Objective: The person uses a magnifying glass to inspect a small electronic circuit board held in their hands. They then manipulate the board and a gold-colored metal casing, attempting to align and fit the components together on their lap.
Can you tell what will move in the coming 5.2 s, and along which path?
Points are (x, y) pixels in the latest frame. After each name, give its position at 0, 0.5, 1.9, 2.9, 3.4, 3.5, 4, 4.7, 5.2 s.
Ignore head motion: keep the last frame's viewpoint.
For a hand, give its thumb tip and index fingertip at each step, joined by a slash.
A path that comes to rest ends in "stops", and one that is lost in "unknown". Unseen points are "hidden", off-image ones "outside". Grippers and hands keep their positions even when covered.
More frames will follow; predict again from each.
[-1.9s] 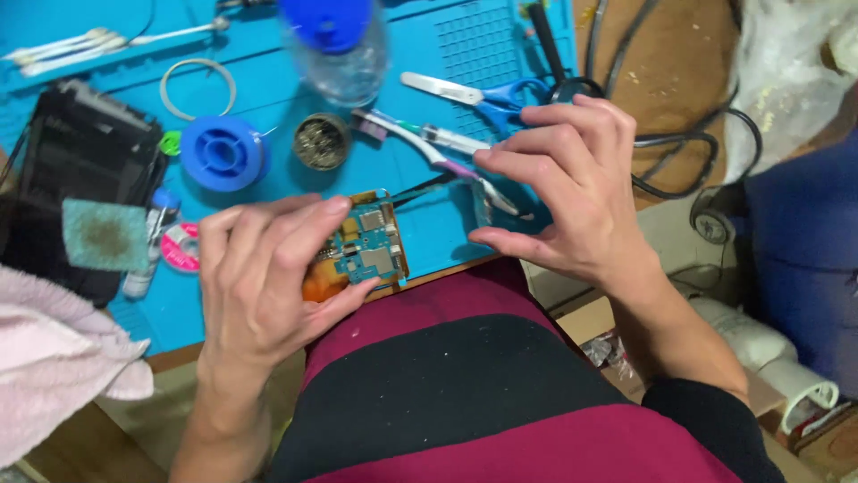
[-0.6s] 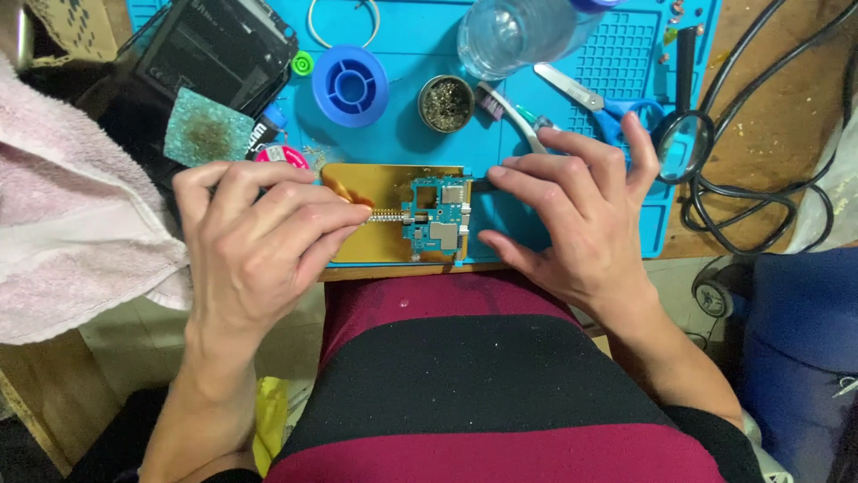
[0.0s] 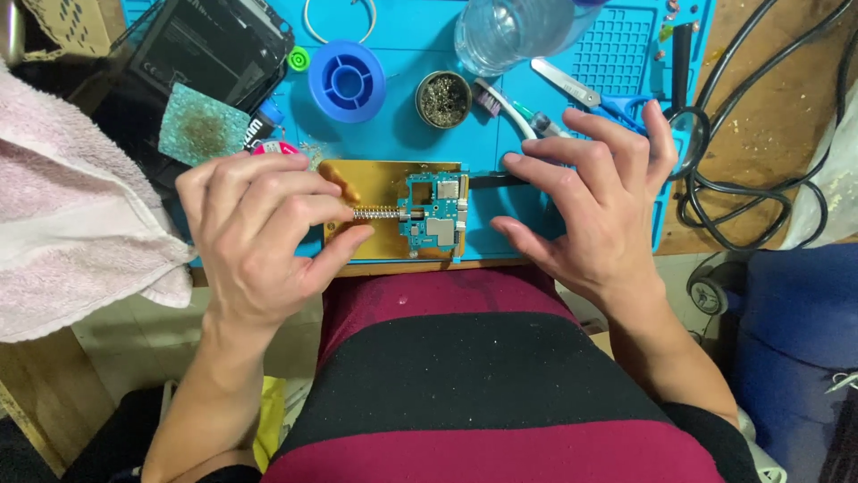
teal phone circuit board: (434, 213) (426, 213) (196, 52) (242, 186) (241, 394) (271, 428) (458, 477) (420, 260) (412, 257)
left hand: (378, 226)/(341, 204) (347, 195)/(348, 200) (240, 172)/(63, 10) (213, 131)/(174, 111) outside/(114, 350) outside/(135, 406) outside (350, 425)/(325, 458) (363, 380)/(341, 454)
right hand: (489, 222)/(513, 158) (478, 180)/(495, 173) (486, 268)/(442, 263) (511, 270)/(475, 259) (532, 226)/(488, 262) (517, 212)/(480, 261) (473, 237)/(508, 282) (464, 267)/(509, 304) (457, 263)/(499, 300)

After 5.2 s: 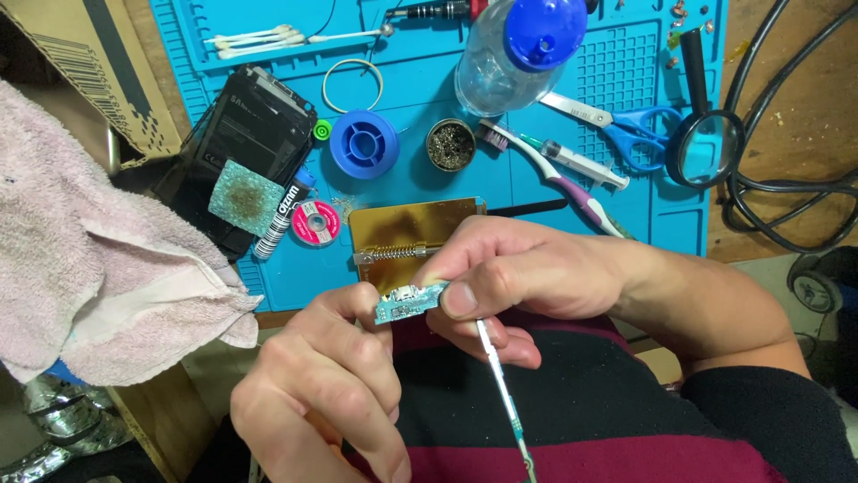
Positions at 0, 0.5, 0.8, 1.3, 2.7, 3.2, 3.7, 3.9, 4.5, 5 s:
teal phone circuit board: (412, 302) (309, 347) (396, 213) (397, 215) (463, 189) (374, 261) stops
left hand: (353, 422)/(353, 481) (358, 371)/(354, 328) (440, 232)/(438, 209) (407, 246)/(347, 148) (421, 248)/(390, 228) (380, 305)/(318, 226) (402, 288)/(344, 222) (396, 280)/(343, 211) (392, 274)/(349, 207) (391, 277)/(369, 222)
right hand: (444, 308)/(493, 337) (501, 348)/(483, 335) (538, 327)/(575, 238) (515, 265)/(534, 209) (531, 251)/(548, 238) (453, 283)/(467, 273) (445, 285)/(471, 281) (440, 289)/(470, 277) (442, 279)/(465, 270) (459, 284)/(467, 244)

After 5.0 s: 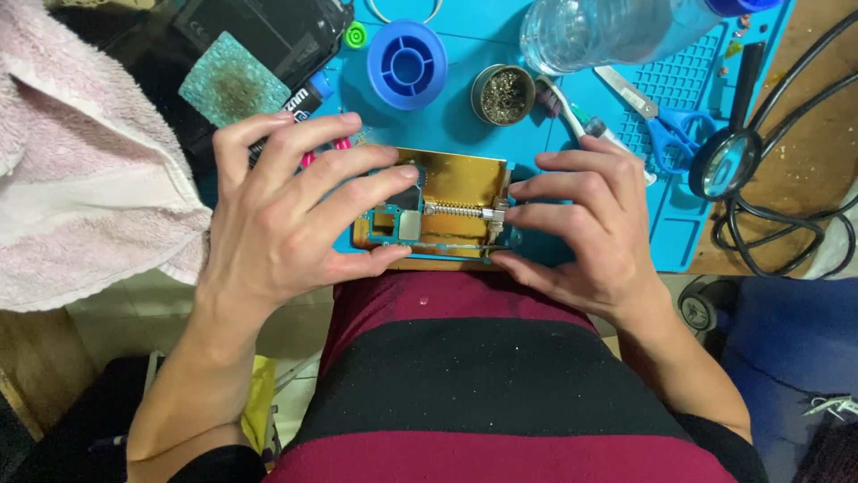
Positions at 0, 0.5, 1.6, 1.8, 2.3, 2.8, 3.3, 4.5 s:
teal phone circuit board: (399, 208) (485, 221) (482, 207) (490, 212) (475, 213) (484, 206) (495, 202) (493, 203)
left hand: (422, 235)/(407, 166) (495, 267)/(497, 177) (453, 200)/(439, 184) (448, 190)/(429, 197) (445, 226)/(464, 159) (491, 245)/(481, 152) (493, 245)/(479, 158) (504, 252)/(489, 154)
right hand: (489, 256)/(511, 213) (518, 291)/(542, 229) (502, 230)/(533, 237) (504, 247)/(537, 252) (493, 246)/(522, 241) (551, 272)/(621, 187) (562, 268)/(592, 199) (566, 255)/(602, 184)

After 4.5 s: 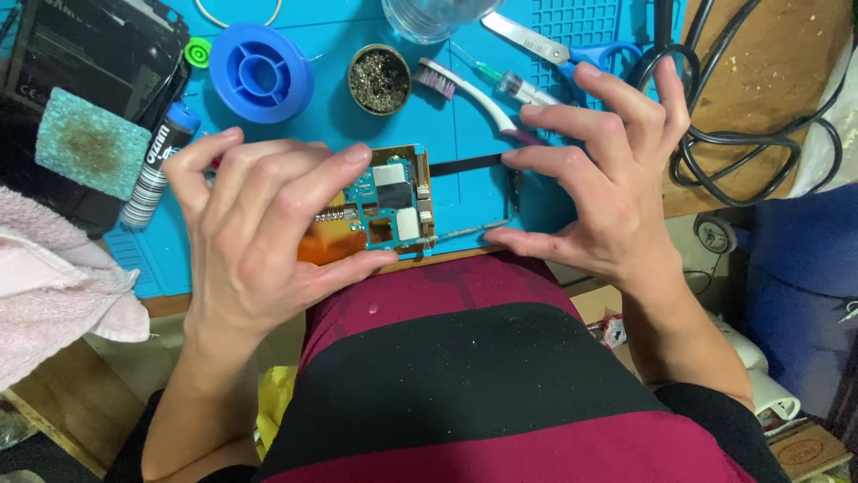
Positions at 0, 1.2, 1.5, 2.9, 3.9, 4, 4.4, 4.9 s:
teal phone circuit board: (386, 204) (245, 212) (250, 211) (260, 190) (254, 208) (258, 208) (259, 209) (261, 186)
left hand: (403, 258)/(358, 154) (266, 240)/(197, 184) (276, 256)/(212, 182) (294, 238)/(230, 154) (256, 247)/(181, 201) (271, 254)/(176, 210) (288, 224)/(255, 158) (281, 254)/(217, 231)
right hand: (485, 241)/(514, 152) (377, 251)/(403, 172) (389, 243)/(408, 168) (391, 239)/(414, 154) (391, 234)/(413, 157) (391, 234)/(412, 158) (391, 231)/(415, 156) (421, 241)/(461, 143)

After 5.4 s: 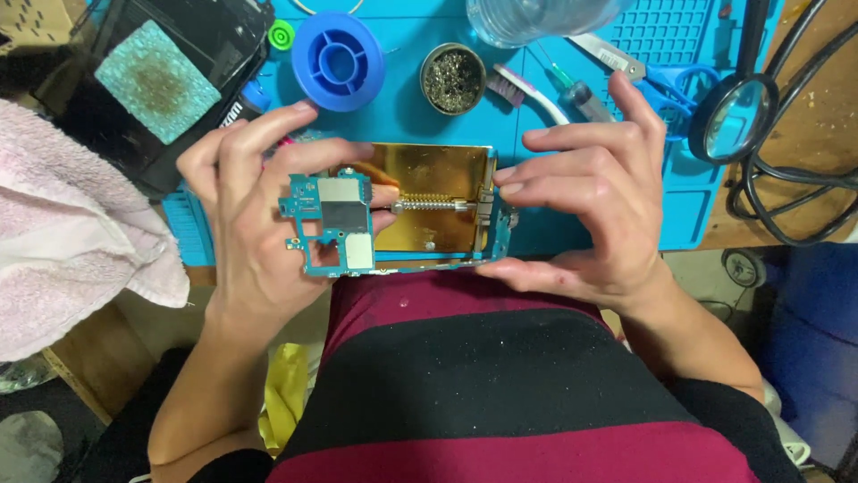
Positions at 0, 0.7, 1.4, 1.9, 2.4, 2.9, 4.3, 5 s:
teal phone circuit board: (334, 224) (332, 219) (331, 228) (330, 226) (332, 226) (330, 229) (327, 250) (328, 237)
left hand: (399, 203)/(374, 166) (418, 215)/(407, 186) (418, 209)/(414, 190) (413, 205)/(403, 198) (422, 207)/(405, 199) (430, 205)/(414, 202) (423, 198)/(406, 219) (418, 197)/(430, 210)
right hand: (473, 273)/(517, 190) (472, 270)/(510, 186) (475, 269)/(509, 190) (477, 267)/(515, 189) (483, 268)/(517, 192) (482, 270)/(513, 192) (466, 265)/(494, 187) (467, 264)/(503, 185)

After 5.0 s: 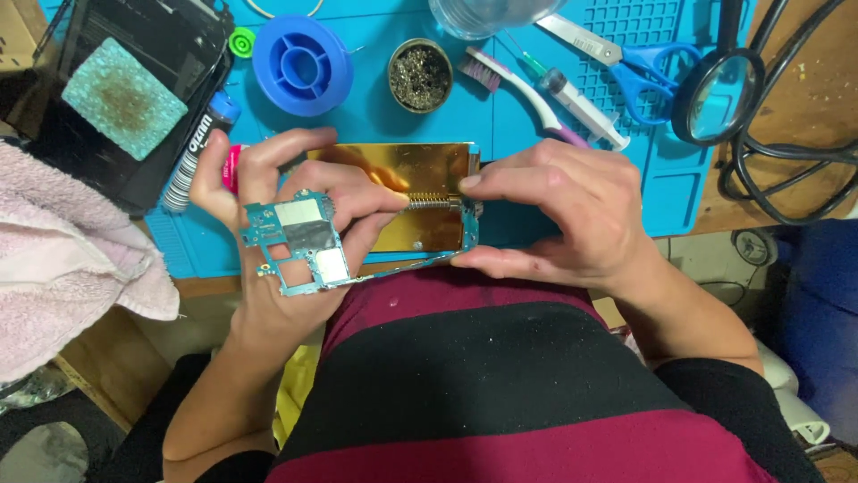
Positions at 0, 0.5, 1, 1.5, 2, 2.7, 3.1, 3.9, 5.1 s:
teal phone circuit board: (299, 244) (302, 238) (300, 234) (310, 266) (322, 245) (335, 198) (336, 202) (387, 241) (316, 216)
gold spring-clamp board holder: (402, 199) (402, 199) (404, 198) (412, 201) (422, 196) (424, 193) (423, 193) (431, 204) (423, 209)
left hand: (392, 198)/(406, 210) (402, 200)/(393, 210) (398, 203)/(407, 213) (467, 197)/(456, 191) (453, 173)/(452, 184) (454, 185)/(447, 186) (450, 184)/(439, 204) (375, 232)/(353, 234) (447, 228)/(461, 211)
right hand: (446, 263)/(476, 180) (452, 264)/(483, 179) (454, 264)/(486, 179) (466, 286)/(497, 199) (453, 249)/(478, 176) (471, 256)/(513, 165) (475, 260)/(508, 166) (556, 303)/(634, 208) (469, 267)/(492, 169)

